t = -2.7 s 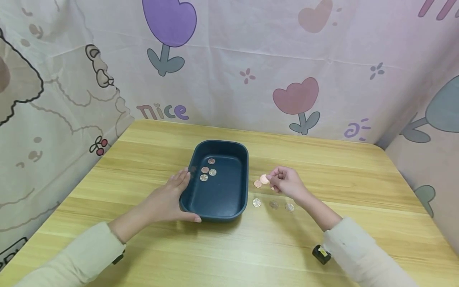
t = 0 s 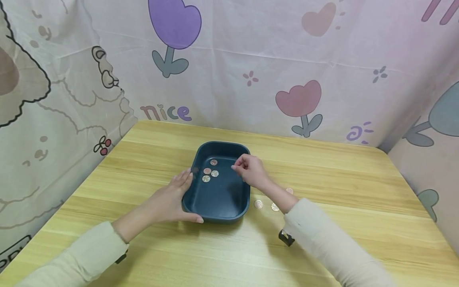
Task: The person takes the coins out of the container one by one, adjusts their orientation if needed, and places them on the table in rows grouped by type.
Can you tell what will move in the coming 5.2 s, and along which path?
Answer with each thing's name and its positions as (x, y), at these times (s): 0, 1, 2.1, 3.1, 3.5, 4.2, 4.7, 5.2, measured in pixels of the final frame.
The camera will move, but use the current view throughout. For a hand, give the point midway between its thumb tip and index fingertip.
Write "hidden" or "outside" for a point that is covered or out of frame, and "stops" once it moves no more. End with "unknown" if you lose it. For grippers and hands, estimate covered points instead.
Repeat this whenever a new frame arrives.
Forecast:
silver coin: (214, 173) (214, 173) (215, 180) (216, 182) (216, 183) (229, 174) (258, 178) (285, 190)
right hand: (229, 169) (208, 170) (210, 182) (210, 181) (211, 182) (227, 173) (256, 179) (284, 192)

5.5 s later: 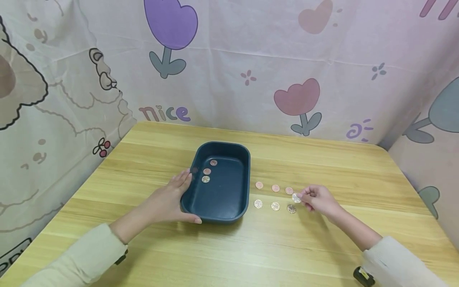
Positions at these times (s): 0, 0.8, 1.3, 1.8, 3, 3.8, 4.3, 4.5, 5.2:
silver coin: (296, 198) (310, 210) stops
right hand: (296, 200) (310, 213) (309, 206) (289, 183) (217, 169) (198, 176) (198, 179) (199, 179) (204, 184)

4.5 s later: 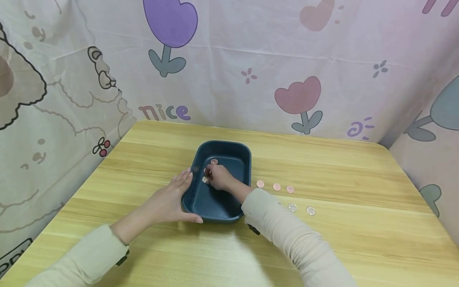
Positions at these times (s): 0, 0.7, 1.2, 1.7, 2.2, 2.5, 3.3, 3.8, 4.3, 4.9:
pale gold-silver coin: (206, 180) (209, 184) (216, 179) (234, 176) (255, 179) (268, 183) (302, 196) (323, 207) (330, 214) (329, 215)
right hand: (199, 179) (205, 184) (213, 178) (233, 176) (255, 181) (268, 185) (302, 198) (323, 211) (332, 218) (330, 209)

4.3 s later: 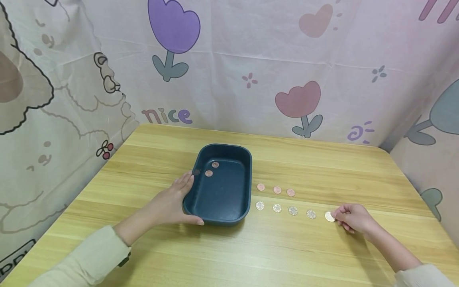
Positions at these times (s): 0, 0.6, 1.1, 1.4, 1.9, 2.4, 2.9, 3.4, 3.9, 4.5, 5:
copper coin: (209, 173) (209, 173) (209, 173) (209, 173) (209, 173) (209, 173) (209, 173) (209, 173) (207, 173) (206, 181) (208, 183)
right hand: (333, 221) (330, 212) (303, 192) (283, 186) (259, 180) (235, 172) (211, 170) (205, 171) (202, 177) (202, 180) (202, 184)

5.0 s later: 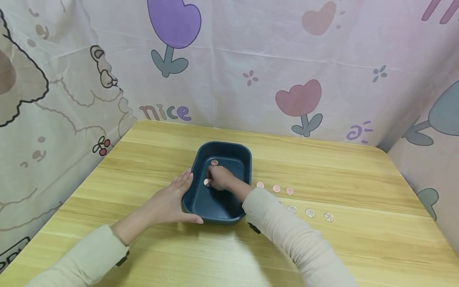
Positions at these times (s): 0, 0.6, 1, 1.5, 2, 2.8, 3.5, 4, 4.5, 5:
copper coin: (207, 182) (211, 180) (221, 177) (240, 179) (269, 183) (305, 190) (307, 195) stops
right hand: (202, 182) (208, 179) (218, 177) (238, 180) (270, 184) (305, 191) (308, 197) (309, 196) (298, 181) (266, 167)

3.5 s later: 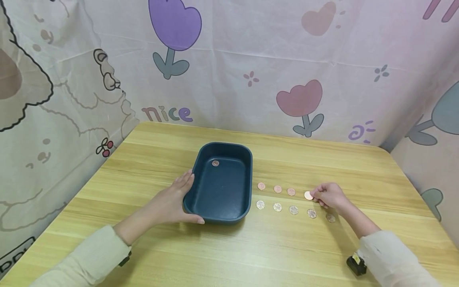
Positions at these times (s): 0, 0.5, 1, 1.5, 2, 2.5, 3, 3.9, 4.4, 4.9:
copper coin: (215, 163) (215, 163) (215, 163) (215, 163) (215, 163) (215, 163) (215, 163) (213, 178) (215, 188) (218, 184)
right hand: (309, 198) (311, 196) (299, 182) (267, 168) (238, 161) (217, 158) (211, 164) (206, 178) (209, 187) (214, 183)

